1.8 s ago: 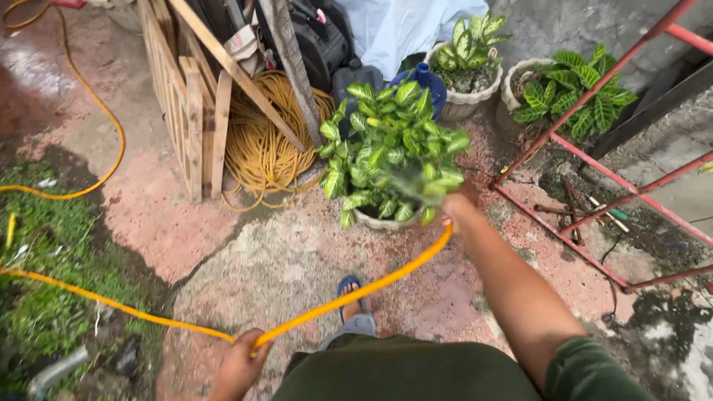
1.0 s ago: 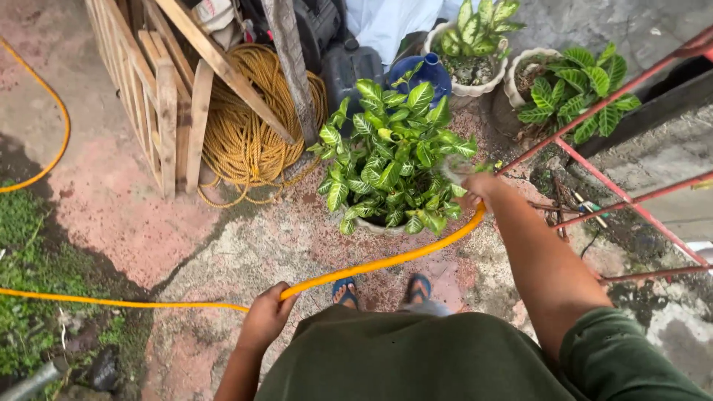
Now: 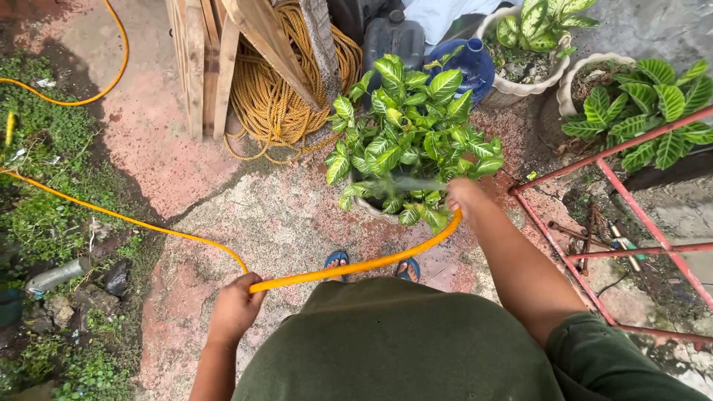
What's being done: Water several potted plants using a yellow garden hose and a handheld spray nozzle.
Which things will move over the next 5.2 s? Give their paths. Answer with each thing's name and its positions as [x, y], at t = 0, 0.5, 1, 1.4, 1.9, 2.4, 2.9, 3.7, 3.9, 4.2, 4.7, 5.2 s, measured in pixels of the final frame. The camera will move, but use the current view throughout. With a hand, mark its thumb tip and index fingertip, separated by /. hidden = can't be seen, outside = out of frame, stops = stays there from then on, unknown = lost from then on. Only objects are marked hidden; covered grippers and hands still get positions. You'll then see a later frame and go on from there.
yellow garden hose: [362, 266] [371, 261] [365, 264] [358, 272] [359, 272] [366, 267] [331, 250] [280, 207] [281, 214] [278, 213] [280, 206] [281, 202]
left hand: [268, 285]/[261, 285] [279, 281]/[272, 283] [268, 268]/[263, 270] [259, 270]/[259, 270] [261, 276]/[261, 275] [267, 276]/[267, 274] [231, 248]/[225, 252] [181, 178]/[180, 181] [187, 176]/[185, 180] [188, 168]/[188, 169] stops
right hand: [449, 187]/[448, 189] [473, 174]/[466, 173] [477, 199]/[468, 199] [467, 215]/[465, 218] [474, 212]/[464, 214] [469, 203]/[459, 205] [444, 191]/[440, 191] [419, 203]/[410, 208] [415, 224]/[414, 223] [411, 232]/[412, 233] [417, 217]/[420, 216] [416, 212]/[419, 212]

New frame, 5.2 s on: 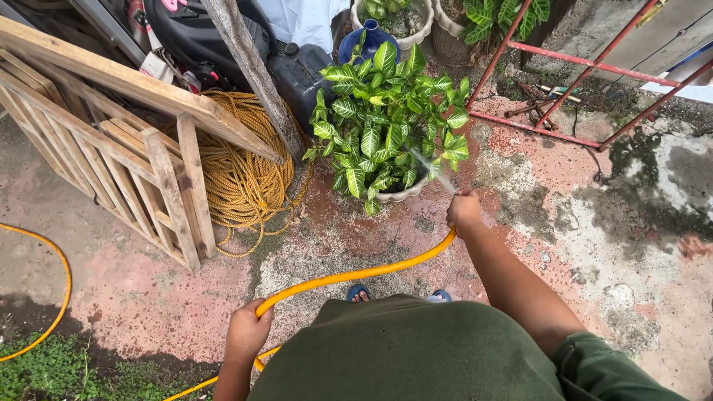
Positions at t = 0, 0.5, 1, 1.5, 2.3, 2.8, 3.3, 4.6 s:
yellow garden hose: [359, 274] [363, 249] [378, 233] [415, 188] [424, 153] [430, 157] [448, 176] [537, 306]
left hand: [271, 306]/[269, 309] [279, 289]/[279, 295] [298, 288]/[294, 294] [342, 249]/[336, 260] [407, 226]/[403, 239] [428, 221]/[427, 239] [461, 253]/[459, 271] [524, 400]/outside
right hand: [457, 196]/[458, 194] [461, 172]/[462, 170] [457, 166]/[458, 161] [470, 122]/[474, 121] [409, 61]/[419, 63] [385, 75]/[396, 77] [395, 98]/[399, 95] [511, 170]/[506, 161]

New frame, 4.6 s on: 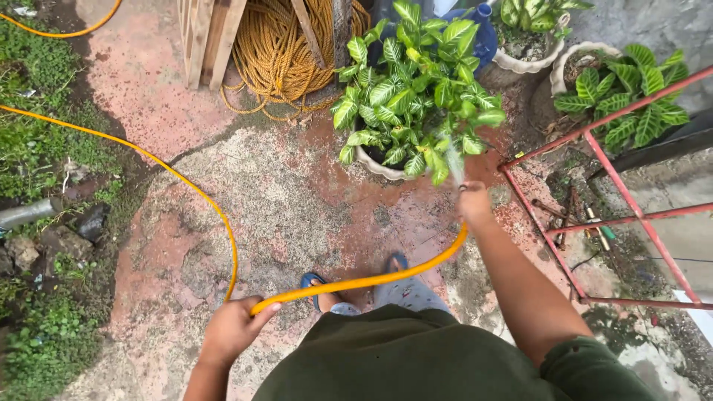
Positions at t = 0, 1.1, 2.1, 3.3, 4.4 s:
yellow garden hose: [365, 282] [429, 333] [385, 275] [422, 210] [420, 293]
left hand: [279, 308]/[265, 316] outside [368, 296]/[364, 286] [403, 229]/[399, 217] [346, 363]/[343, 349]
right hand: [460, 192]/[464, 183] [483, 193]/[483, 188] [509, 179]/[512, 163] [386, 316]/[390, 304] [486, 166]/[483, 166]

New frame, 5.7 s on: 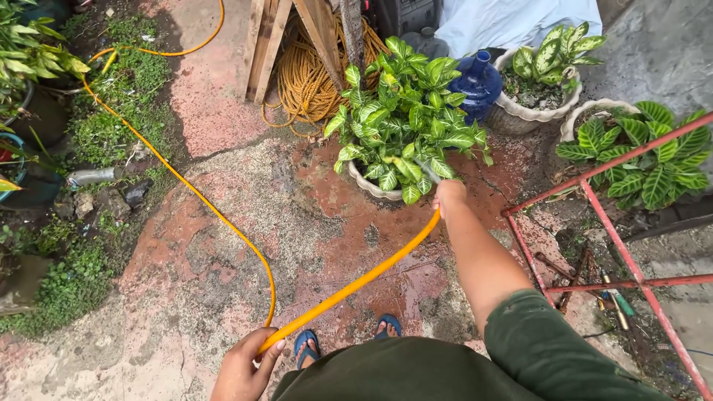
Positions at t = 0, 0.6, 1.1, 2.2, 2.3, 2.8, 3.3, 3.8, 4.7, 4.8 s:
yellow garden hose: [356, 285] [341, 304] [329, 307] [419, 298] [427, 300] [442, 315] [431, 318] [414, 291] [420, 257] [419, 255]
left hand: [281, 344]/[276, 334] [258, 355]/[251, 352] [241, 343]/[235, 345] [360, 344]/[349, 353] [372, 352]/[360, 362] [403, 386]/outside [390, 397]/outside [368, 390]/outside [372, 362]/[368, 369] [372, 357]/[369, 367]
right hand: [444, 188]/[443, 182] [443, 214]/[440, 212] [438, 216]/[436, 216] [476, 193]/[475, 191] [473, 194]/[471, 191] [468, 192]/[464, 190] [458, 186]/[452, 182] [447, 164]/[444, 165] [455, 116]/[455, 120] [453, 112]/[454, 115]

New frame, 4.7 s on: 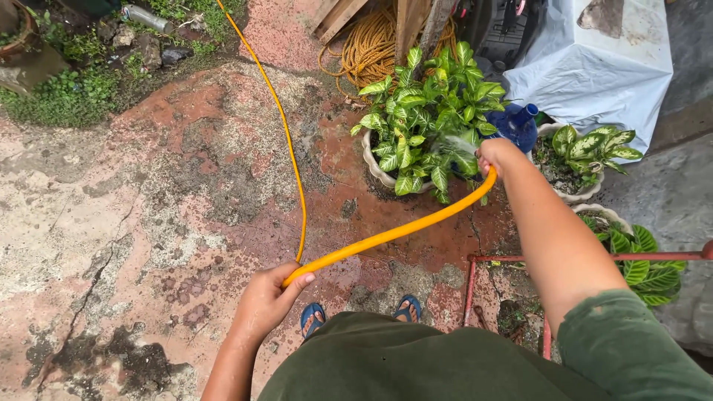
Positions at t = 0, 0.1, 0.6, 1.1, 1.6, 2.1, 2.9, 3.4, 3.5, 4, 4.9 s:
yellow garden hose: [390, 235] [390, 232] [400, 224] [403, 220] [406, 223] [408, 227] [468, 234] [468, 207] [471, 204] [491, 203] [494, 185]
left hand: [313, 278]/[303, 285] [315, 274]/[304, 284] [322, 268]/[311, 277] [325, 265]/[315, 274] [332, 268]/[319, 277] [335, 273]/[321, 284] [420, 216]/[402, 211] [418, 171]/[407, 168] [421, 165]/[408, 164] [460, 164]/[444, 164] [468, 159]/[452, 159]
right hand: [479, 151]/[478, 153] [480, 146]/[479, 149] [484, 142]/[480, 146] [484, 136]/[482, 140] [484, 139]/[481, 144] [479, 145]/[480, 149] [568, 228]/[563, 227] [572, 219]/[570, 213] [573, 220]/[572, 213] [585, 220]/[585, 214] [572, 201]/[572, 198]

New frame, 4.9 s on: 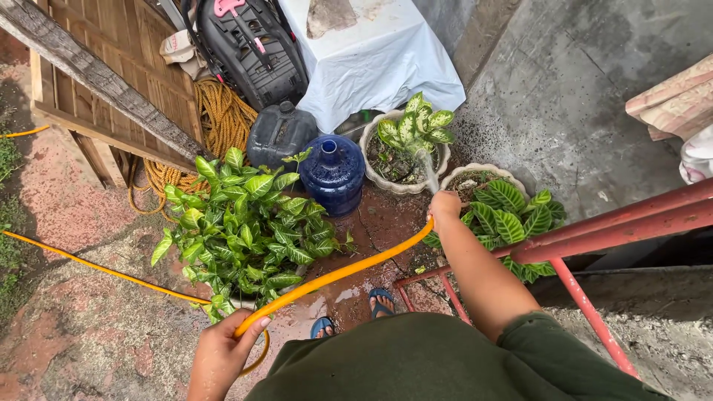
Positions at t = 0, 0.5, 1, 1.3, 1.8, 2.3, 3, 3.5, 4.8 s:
yellow garden hose: [340, 274] [340, 268] [344, 257] [354, 252] [355, 251] [355, 252] [348, 262] [349, 265] [353, 266]
left hand: [266, 320]/[257, 326] [266, 317]/[257, 323] [272, 311]/[264, 317] [280, 304]/[271, 310] [285, 304]/[276, 308] [285, 304]/[276, 308] [278, 312]/[269, 318] [278, 313]/[268, 321] [282, 312]/[272, 324]
right hand: [440, 196]/[438, 192] [448, 188]/[441, 189] [454, 177]/[449, 181] [462, 177]/[458, 179] [465, 171]/[460, 172] [464, 169]/[459, 170] [456, 181]/[451, 184] [453, 187]/[452, 188] [460, 188]/[457, 190]

